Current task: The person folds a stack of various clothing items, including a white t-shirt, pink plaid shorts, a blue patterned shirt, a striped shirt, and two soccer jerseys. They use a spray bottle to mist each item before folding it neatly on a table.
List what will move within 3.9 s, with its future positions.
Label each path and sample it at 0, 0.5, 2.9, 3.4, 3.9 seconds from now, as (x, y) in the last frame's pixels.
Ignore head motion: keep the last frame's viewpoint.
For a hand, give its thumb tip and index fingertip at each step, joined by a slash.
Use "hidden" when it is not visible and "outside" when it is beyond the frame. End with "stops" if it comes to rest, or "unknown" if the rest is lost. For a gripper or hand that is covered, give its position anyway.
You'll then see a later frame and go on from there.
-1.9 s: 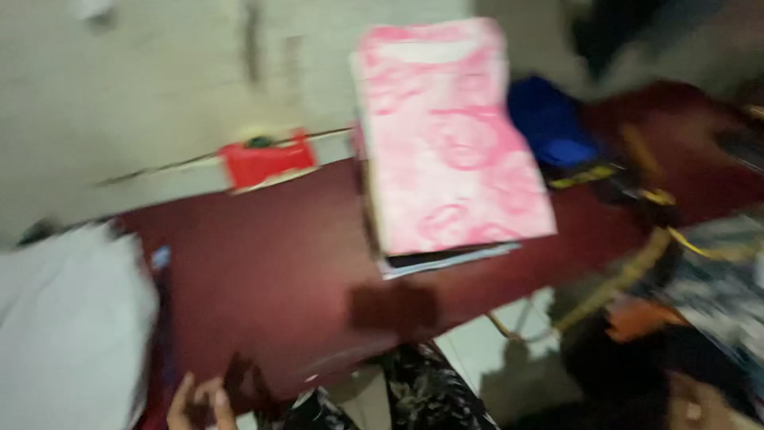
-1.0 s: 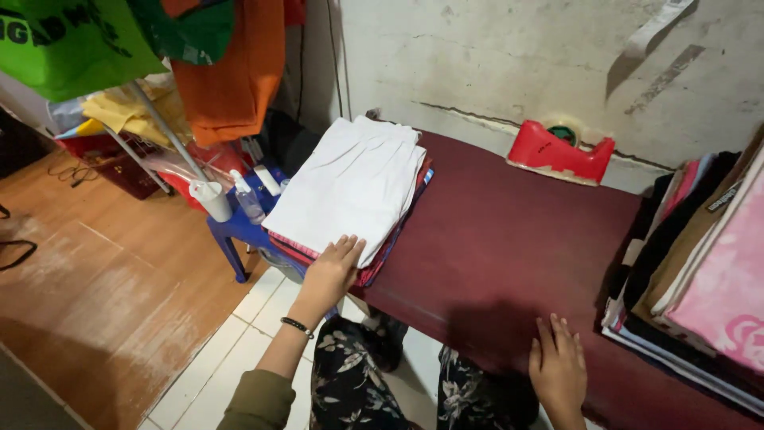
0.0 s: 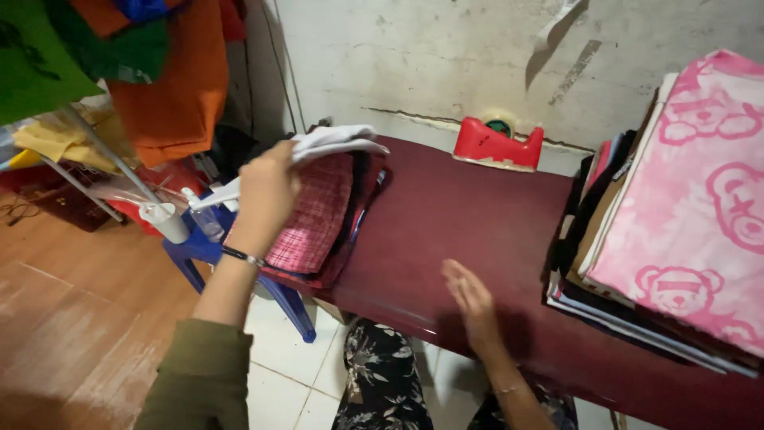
white folded shorts with logo: (308, 149) (486, 274) (439, 235) stops
clear spray bottle: (203, 216) (203, 216) (169, 182) (191, 212) (231, 241)
left hand: (297, 172)/(301, 151) (412, 354)/(422, 325) (181, 180)/(170, 166) (199, 206)/(193, 192) (274, 291)/(286, 263)
right hand: (464, 278)/(454, 263) (444, 213)/(460, 181) unknown

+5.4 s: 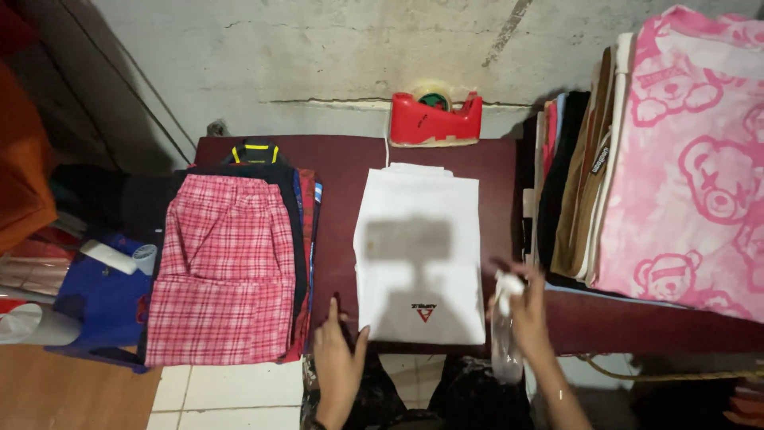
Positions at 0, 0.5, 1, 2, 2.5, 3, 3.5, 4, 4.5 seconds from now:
white folded shorts with logo: (420, 254) (420, 254) (426, 240) (422, 269) (448, 274) (443, 279) (463, 286) (452, 286) (357, 294)
clear spray bottle: (506, 328) (523, 405) (494, 385) (531, 387) (520, 369) (532, 366) (537, 379) (522, 308) (497, 238)
left hand: (367, 329)/(331, 298) (451, 346)/(459, 327) (435, 294)/(437, 285) (486, 211)/(487, 187) (433, 226)/(438, 227) (481, 205)/(470, 193) (435, 211)/(430, 221) (418, 212)/(417, 202) (287, 348)/(290, 338)
right hand: (518, 285)/(517, 266) (547, 385)/(541, 347) (479, 381)/(483, 347) (535, 369)/(539, 341) (548, 340)/(532, 302) (560, 342)/(552, 311) (573, 354)/(551, 324) (536, 284)/(556, 249) (495, 216)/(507, 190)

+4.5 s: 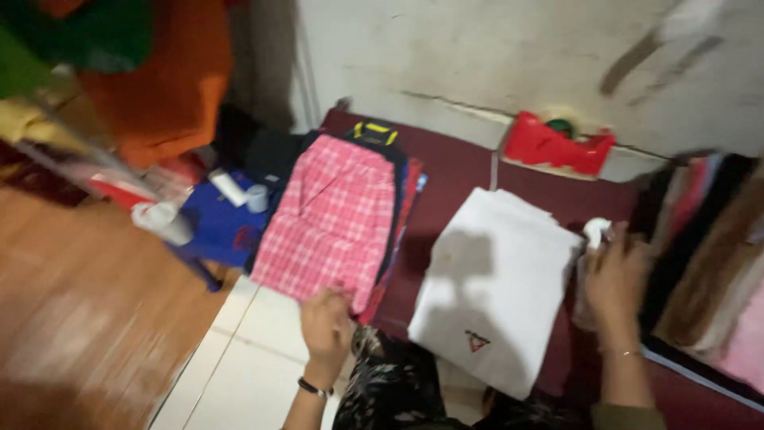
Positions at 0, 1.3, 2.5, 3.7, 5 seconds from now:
pink plaid shorts: (328, 223) (328, 223) (320, 163) (505, 276) (499, 276)
black folded shorts: (399, 185) (399, 185) (382, 177) (459, 218) (459, 220)
clear spray bottle: (589, 275) (596, 261) stops
left hand: (353, 311)/(358, 303) (326, 289)/(335, 258) (325, 212)/(325, 187) (445, 296)/(446, 294) (457, 304)/(424, 263)
right hand: (592, 252)/(613, 229) (449, 277)/(443, 267) (395, 188)/(360, 178) (552, 294)/(532, 277) (529, 286)/(551, 265)

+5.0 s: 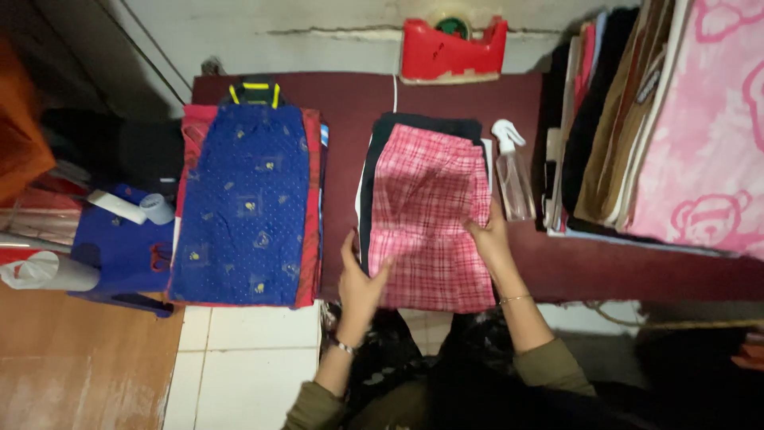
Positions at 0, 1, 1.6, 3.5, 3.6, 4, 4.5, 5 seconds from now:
pink plaid shorts: (430, 221) (418, 190) (428, 195) hidden (655, 123) (509, 68) (415, 198) (423, 205)
black folded shorts: (372, 179) (438, 271) stops
left hand: (397, 262)/(354, 234) (393, 248)/(366, 219) (384, 283)/(390, 261) (406, 243)/(370, 200) (402, 241)/(375, 204) (389, 240)/(350, 209) (374, 243)/(387, 238) (398, 257)/(370, 235)
right hand: (461, 220)/(476, 192) (371, 138)/(368, 109) (382, 245)/(398, 206) unknown

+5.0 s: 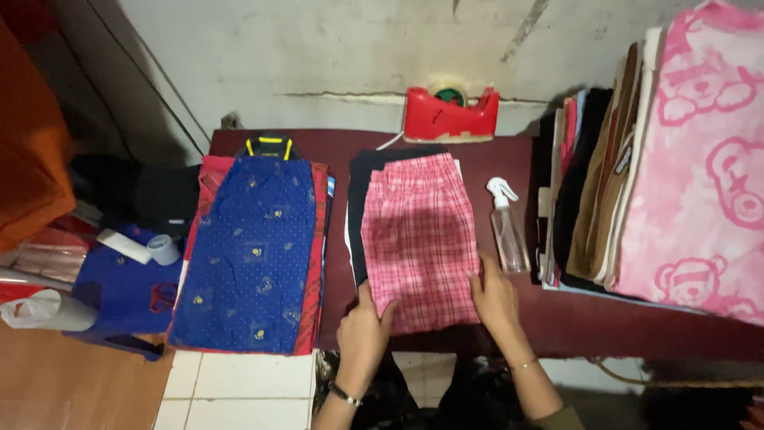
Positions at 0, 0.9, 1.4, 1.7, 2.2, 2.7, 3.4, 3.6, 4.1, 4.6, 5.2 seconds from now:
pink plaid shorts: (420, 245) (423, 242) (417, 223) (415, 222) (411, 219) (411, 222) stops
left hand: (394, 296)/(367, 273) (386, 195)/(373, 182) (368, 153)/(336, 143) (331, 249)/(339, 249) (390, 294)/(363, 285) (393, 287)/(376, 285) (380, 291)/(364, 287) (379, 291)/(364, 287) (372, 289)/(362, 293) (378, 296)/(364, 299) (380, 304)/(360, 295)
right hand: (473, 270)/(486, 243) (444, 177)/(457, 166) (448, 139)/(450, 132) (502, 240)/(495, 246) (461, 279)/(472, 274) (464, 280)/(470, 282) (470, 268)/(470, 266) (466, 270)/(460, 256) (464, 268)/(463, 253) (478, 283)/(467, 278) (480, 292)/(473, 292)

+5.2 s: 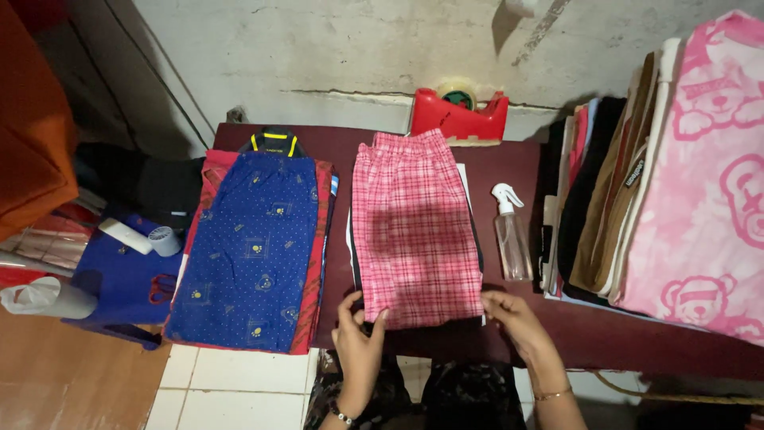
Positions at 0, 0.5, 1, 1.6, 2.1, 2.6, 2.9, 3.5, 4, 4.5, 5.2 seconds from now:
clear spray bottle: (511, 234) (511, 234) (511, 234) (511, 234) (511, 234) (511, 234) (511, 234) (511, 234) (511, 234) (510, 240) (491, 295)
left hand: (382, 309)/(362, 298) (380, 313)/(350, 289) (381, 313)/(352, 291) (389, 317)/(358, 285) (378, 318)/(346, 290) (371, 311)/(330, 288) (433, 303)/(414, 257) (406, 256)/(402, 218) (409, 160)/(405, 138) (408, 314)/(389, 267) (372, 319)/(353, 279)
right hand: (484, 298)/(477, 299) (489, 306)/(487, 304) (485, 310)/(486, 306) (477, 288)/(478, 284) (475, 287)/(482, 286) (486, 268)/(500, 249) (401, 177)/(399, 149) (416, 237)/(435, 198) (438, 280)/(446, 248) (498, 221)/(517, 199) (482, 263)/(485, 260)

